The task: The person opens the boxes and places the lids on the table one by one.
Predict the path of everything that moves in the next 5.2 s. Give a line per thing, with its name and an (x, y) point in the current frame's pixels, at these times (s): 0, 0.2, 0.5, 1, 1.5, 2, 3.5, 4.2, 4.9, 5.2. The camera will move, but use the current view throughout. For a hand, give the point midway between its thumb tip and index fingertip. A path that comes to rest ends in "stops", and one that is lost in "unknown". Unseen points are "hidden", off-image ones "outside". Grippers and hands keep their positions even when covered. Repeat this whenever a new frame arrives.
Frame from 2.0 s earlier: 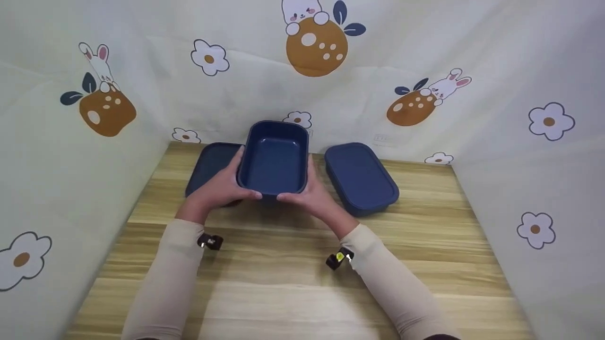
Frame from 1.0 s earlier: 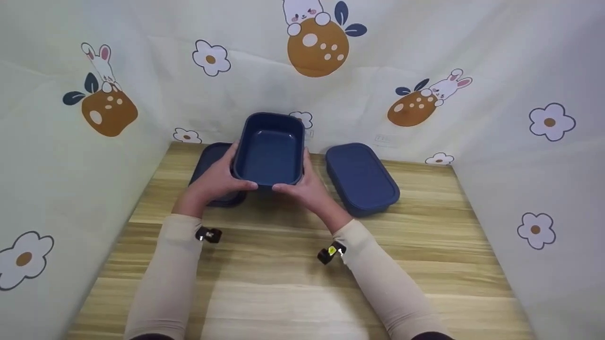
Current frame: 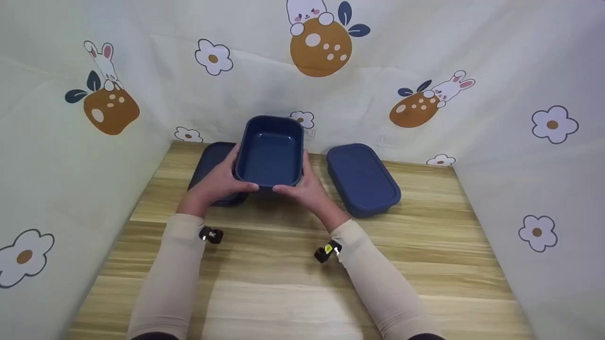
dark blue food box: (270, 154) (271, 156) (271, 159) (273, 163) (273, 167) stops
left hand: (246, 165) (247, 167) (247, 170) (249, 174) (249, 176) (249, 178) (249, 180) (246, 179) (277, 179) (304, 194)
right hand: (286, 169) (286, 170) (286, 173) (288, 176) (288, 178) (286, 178) (284, 180) (290, 182) (317, 210) (342, 215)

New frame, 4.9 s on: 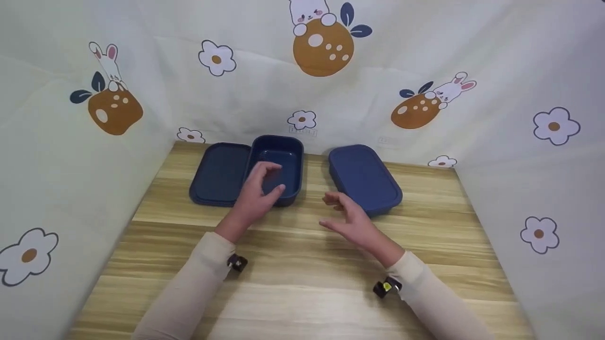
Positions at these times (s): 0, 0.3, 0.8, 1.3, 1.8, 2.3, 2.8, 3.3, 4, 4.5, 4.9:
left hand: (279, 179) (306, 194) (329, 199) (345, 193) (350, 193) unknown
right hand: (319, 211) (344, 215) (377, 203) (394, 193) (390, 191) (386, 191) stops

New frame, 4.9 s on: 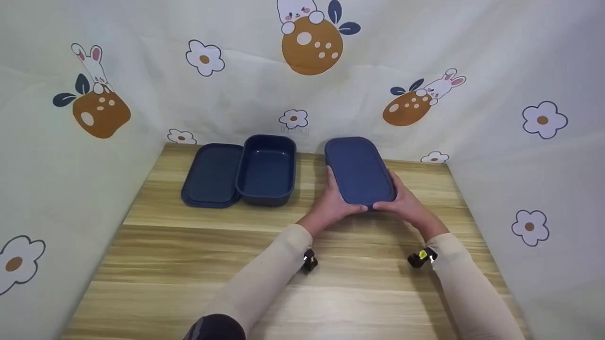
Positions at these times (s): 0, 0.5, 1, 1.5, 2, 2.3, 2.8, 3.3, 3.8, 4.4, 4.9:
dark blue food box: (358, 182) (354, 179) (348, 181) (340, 188) (335, 195) (332, 199) (332, 206) (330, 212) (329, 217) (327, 220) (326, 221)
dark blue box lid: (359, 172) (356, 170) (349, 172) (341, 180) (335, 189) (333, 192) (333, 199) (331, 206) (329, 211) (327, 215) (326, 216)
left hand: (343, 188) (335, 187) (327, 190) (316, 197) (311, 203) (308, 208) (308, 215) (306, 221) (305, 227) (302, 230) (301, 232)
right hand: (376, 189) (369, 190) (363, 196) (354, 205) (348, 213) (345, 217) (346, 224) (342, 229) (338, 234) stops

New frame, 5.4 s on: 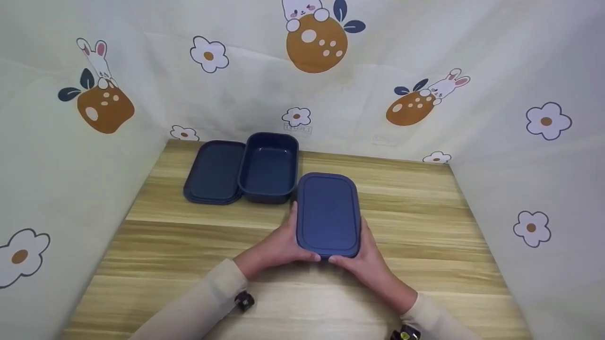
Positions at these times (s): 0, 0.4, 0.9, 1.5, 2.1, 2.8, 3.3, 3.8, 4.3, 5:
right hand: (339, 236) (338, 236) (340, 238) (323, 254) (317, 257) (316, 257) (312, 257) (311, 256) (311, 254) (317, 246)

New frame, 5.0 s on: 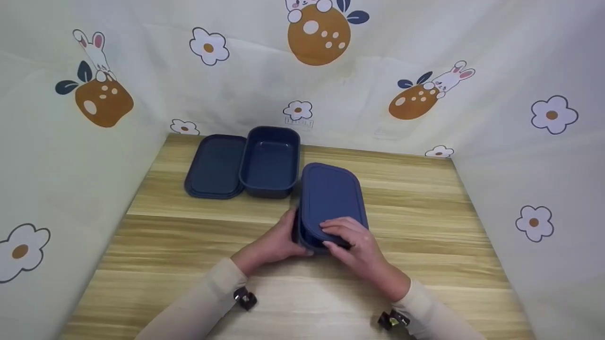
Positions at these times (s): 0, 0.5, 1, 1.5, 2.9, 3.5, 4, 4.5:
dark blue box lid: (334, 204) (339, 195) (356, 184) (374, 179) (401, 178) (405, 174) (409, 171) (418, 166)
right hand: (319, 240) (335, 227) (360, 208) (390, 198) (432, 193) unknown

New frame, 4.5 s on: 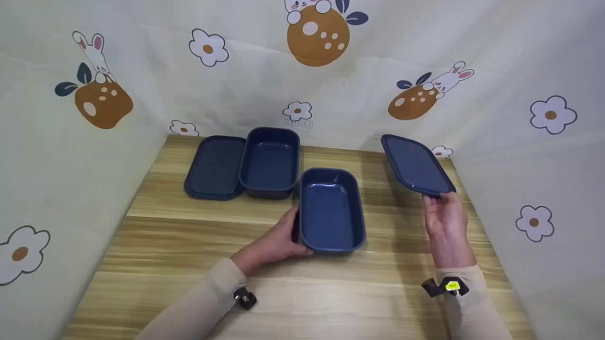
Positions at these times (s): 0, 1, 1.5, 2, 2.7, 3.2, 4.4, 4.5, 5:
dark blue box lid: (418, 166) (421, 164) (416, 169) (411, 175) (411, 175) (411, 175) (410, 179) stops
right hand: (437, 189) (436, 184) (429, 190) (423, 192) (424, 191) (423, 193) (426, 206) (424, 206) (418, 209)

